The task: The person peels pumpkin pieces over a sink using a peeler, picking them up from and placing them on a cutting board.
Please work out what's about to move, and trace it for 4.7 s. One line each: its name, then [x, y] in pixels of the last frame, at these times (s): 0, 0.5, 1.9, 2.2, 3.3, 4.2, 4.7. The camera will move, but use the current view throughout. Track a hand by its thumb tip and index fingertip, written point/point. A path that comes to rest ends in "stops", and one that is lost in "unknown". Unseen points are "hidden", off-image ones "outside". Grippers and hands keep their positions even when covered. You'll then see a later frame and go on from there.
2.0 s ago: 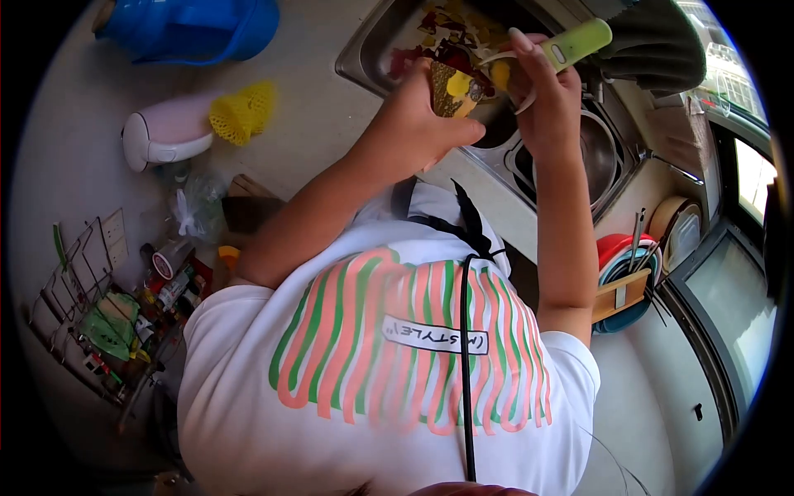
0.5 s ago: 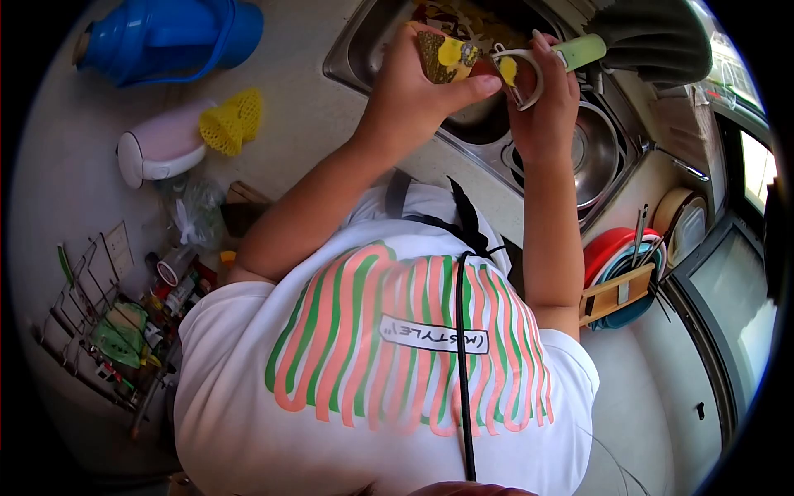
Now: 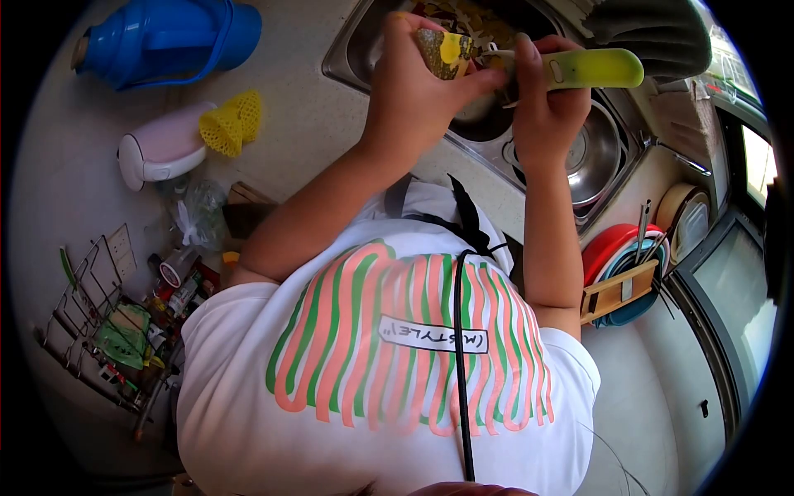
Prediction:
green-handled peeler: [561, 71] [564, 73] [536, 35] [569, 55] [520, 58] [502, 43] [492, 36]
small triangular pumpkin piece: [444, 53] [445, 56] [463, 109] [442, 90] [471, 111] [461, 101] [448, 98]
left hand: [497, 76]/[438, 34] [482, 77]/[437, 38] [482, 141]/[474, 107] [473, 128]/[459, 110] [504, 142]/[502, 99] [471, 131]/[473, 73] [465, 126]/[460, 77]
right hand: [525, 45]/[532, 43] [531, 48]/[539, 49] [505, 27]/[501, 37] [547, 38]/[540, 43] [479, 56]/[483, 50] [482, 28]/[473, 35] [469, 31]/[457, 27]

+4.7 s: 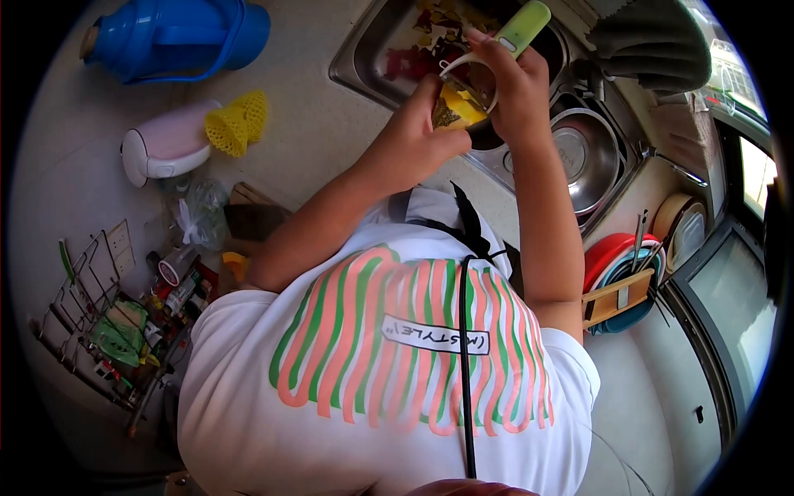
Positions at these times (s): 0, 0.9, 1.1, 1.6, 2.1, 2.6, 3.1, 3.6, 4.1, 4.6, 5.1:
green-handled peeler: [501, 50] [512, 78] [557, 64] [505, 65] [561, 97] [563, 122] [578, 99] [529, 100] [557, 74] [513, 81] [548, 64]
small triangular pumpkin piece: [457, 108] [473, 132] [479, 158] [470, 119] [469, 90] [504, 121] [480, 131] [491, 157] [485, 122] [481, 130] [465, 123]
left hand: [473, 136]/[469, 88] [501, 158]/[488, 151] [504, 181]/[491, 163] [493, 146]/[481, 137] [475, 93]/[477, 75] [507, 142]/[488, 86] [512, 175]/[500, 153] [522, 192]/[500, 181] [513, 160]/[499, 154] [505, 163]/[484, 165] [485, 155]/[464, 150]
right hand: [480, 43]/[467, 38] [492, 62]/[488, 68] [533, 56]/[535, 66] [490, 53]/[471, 56] [565, 80]/[545, 84] [587, 107]/[552, 78] [592, 82]/[555, 88] [498, 95]/[480, 91] [540, 60]/[521, 63] [493, 74]/[474, 69] [525, 51]/[512, 53]

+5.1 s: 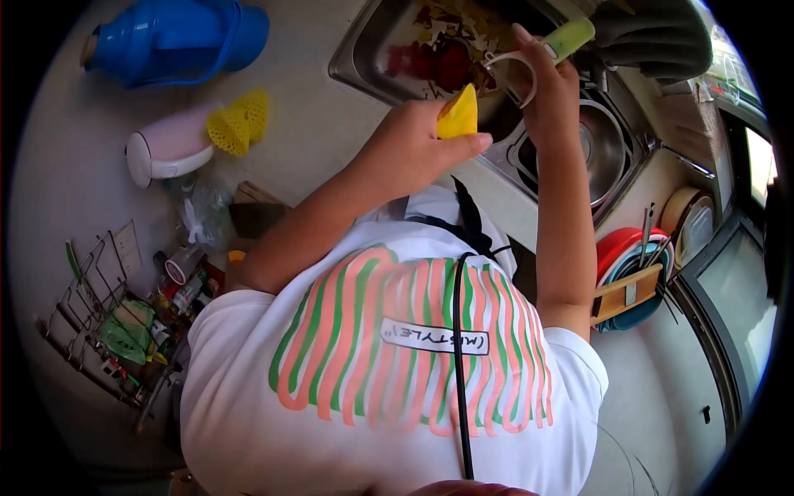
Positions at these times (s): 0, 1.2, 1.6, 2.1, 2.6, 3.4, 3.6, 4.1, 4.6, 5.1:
green-handled peeler: [543, 52] [510, 65] [542, 39] [588, 121] [587, 121] [577, 115] [578, 111] [592, 121] [583, 111] [571, 111]
small triangular pumpkin piece: [459, 114] [456, 116] [448, 163] [458, 120] [449, 128] [295, 240] [277, 273] [284, 271] stops
large pumpkin wedge: hidden hidden hidden hidden [239, 264] [239, 264] [239, 264] [240, 260] [242, 268] [260, 286]
left hand: [481, 147]/[460, 142] [483, 158]/[459, 168] [463, 222]/[468, 198] [477, 119]/[484, 123] [404, 101]/[465, 92] [285, 245]/[291, 234] [277, 274]/[272, 273] [250, 261]/[229, 267] [230, 260]/[223, 261] [233, 290]/[241, 285]
right hand: [518, 39]/[506, 43] [472, 56]/[456, 56] [519, 38]/[513, 46] [571, 121]/[575, 115] [566, 118]/[571, 121] [556, 116]/[555, 118] [553, 110]/[556, 115] [575, 114]/[571, 112] [561, 107]/[566, 108] [546, 105]/[544, 111]

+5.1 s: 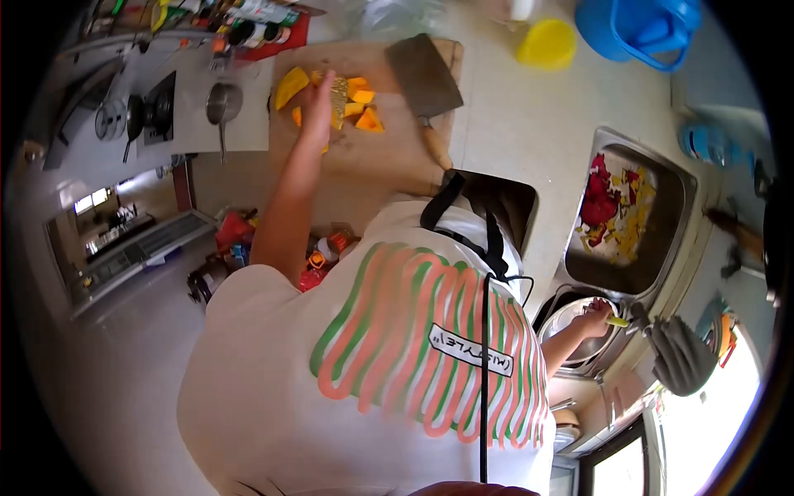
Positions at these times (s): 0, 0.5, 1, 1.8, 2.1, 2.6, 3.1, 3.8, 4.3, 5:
green-handled peeler: [613, 321] [628, 261] [553, 168] [400, 67] [418, 83] stops
large pumpkin wedge: [336, 99] [330, 84] [330, 84] [330, 84] [331, 99] [329, 103] [334, 94] stops
curved pumpkin piece with mottled rind: [299, 118] [299, 118] [302, 130] [279, 128] [272, 133] [276, 137] [286, 136] [284, 138] stops
cleaver with wooden handle: [424, 78] [424, 78] [424, 78] [424, 78] [424, 78] [424, 78] [424, 78] [424, 78] [417, 78] [294, 126]
left hand: [332, 71]/[333, 77] [284, 93]/[281, 87] [316, 136]/[301, 129] [295, 139]/[284, 124] [292, 143]/[280, 126] [293, 152]/[278, 136] [299, 154]/[285, 135] [297, 151]/[288, 128] [300, 157]/[285, 135] [307, 155]/[285, 141]
right hand: [609, 302]/[603, 301] [607, 243]/[610, 241] [493, 150]/[498, 141] [354, 74]/[351, 59] [318, 88]/[324, 85] [319, 85]/[316, 83] [223, 113]/[230, 114] [457, 145]/[474, 127] [414, 116]/[429, 85] [305, 152]/[318, 155]

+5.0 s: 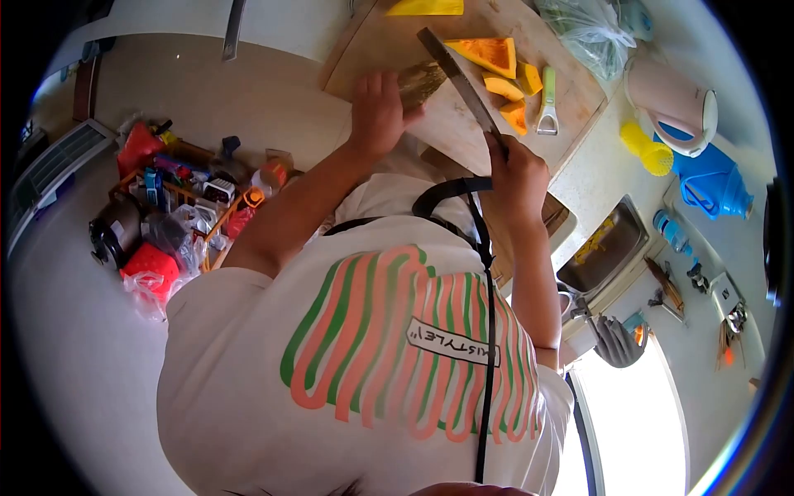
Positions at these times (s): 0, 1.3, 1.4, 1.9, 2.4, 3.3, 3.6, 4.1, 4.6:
curved pumpkin piece with mottled rind: [419, 84] [405, 92] [410, 91] [412, 88] [418, 91] [420, 99] [415, 108] [425, 105] [437, 90]
cleaver with wooden handle: [455, 74] [419, 71] [423, 80] [453, 82] [426, 96] [408, 72] [557, 89] [572, 95] [571, 97]
left hand: [422, 109]/[399, 74] [412, 117]/[385, 78] [412, 115]/[390, 80] [395, 103]/[394, 75] [396, 93]/[398, 98] [401, 105]/[396, 95] [422, 121]/[399, 88] [422, 115]/[415, 93] [445, 122]/[439, 68]
right hand: [490, 138]/[496, 148] [459, 126]/[471, 138] [461, 134]/[474, 148] [485, 135]/[493, 144] [465, 149]/[478, 162] [444, 118]/[456, 124] [557, 140]/[564, 136] [569, 137]/[585, 135] [546, 110]/[561, 113]

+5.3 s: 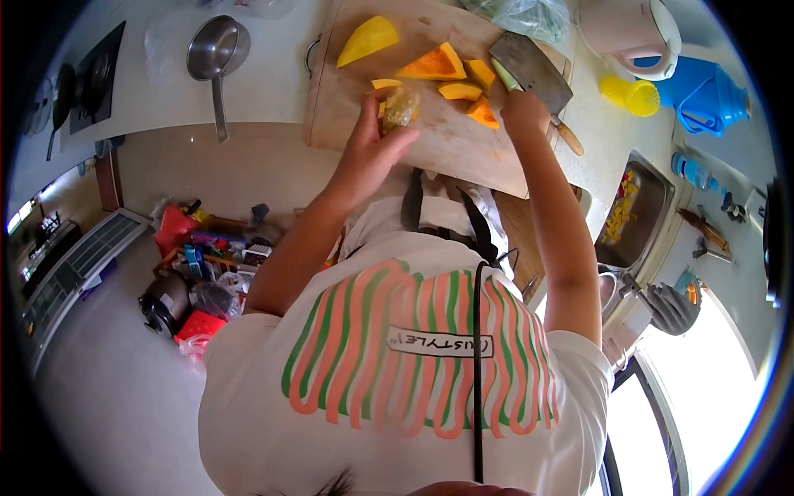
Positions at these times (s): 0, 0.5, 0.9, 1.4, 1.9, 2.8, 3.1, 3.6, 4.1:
green-handled peeler: [510, 82] [498, 104] [615, 171] [680, 280] [673, 294] [670, 273] [677, 272] [675, 268] [649, 267]
curved pumpkin piece with mottled rind: [398, 110] [431, 126] [537, 159] [650, 253] [658, 268] [671, 254] [671, 261] [663, 261] [665, 267]
left hand: [415, 130]/[402, 100] [448, 155]/[435, 110] [539, 188]/[541, 152] [644, 271]/[651, 250] [652, 282]/[657, 270] [668, 266]/[671, 251] [667, 275]/[669, 262] [661, 274]/[657, 268] [663, 273]/[666, 263]
right hand: [504, 110]/[514, 102] [488, 119]/[508, 114] [636, 173]/[619, 156] [684, 275]/[681, 267] [677, 292]/[675, 284] [675, 268]/[671, 265] [682, 266]/[679, 267] [682, 262]/[677, 260] [654, 258]/[651, 255]

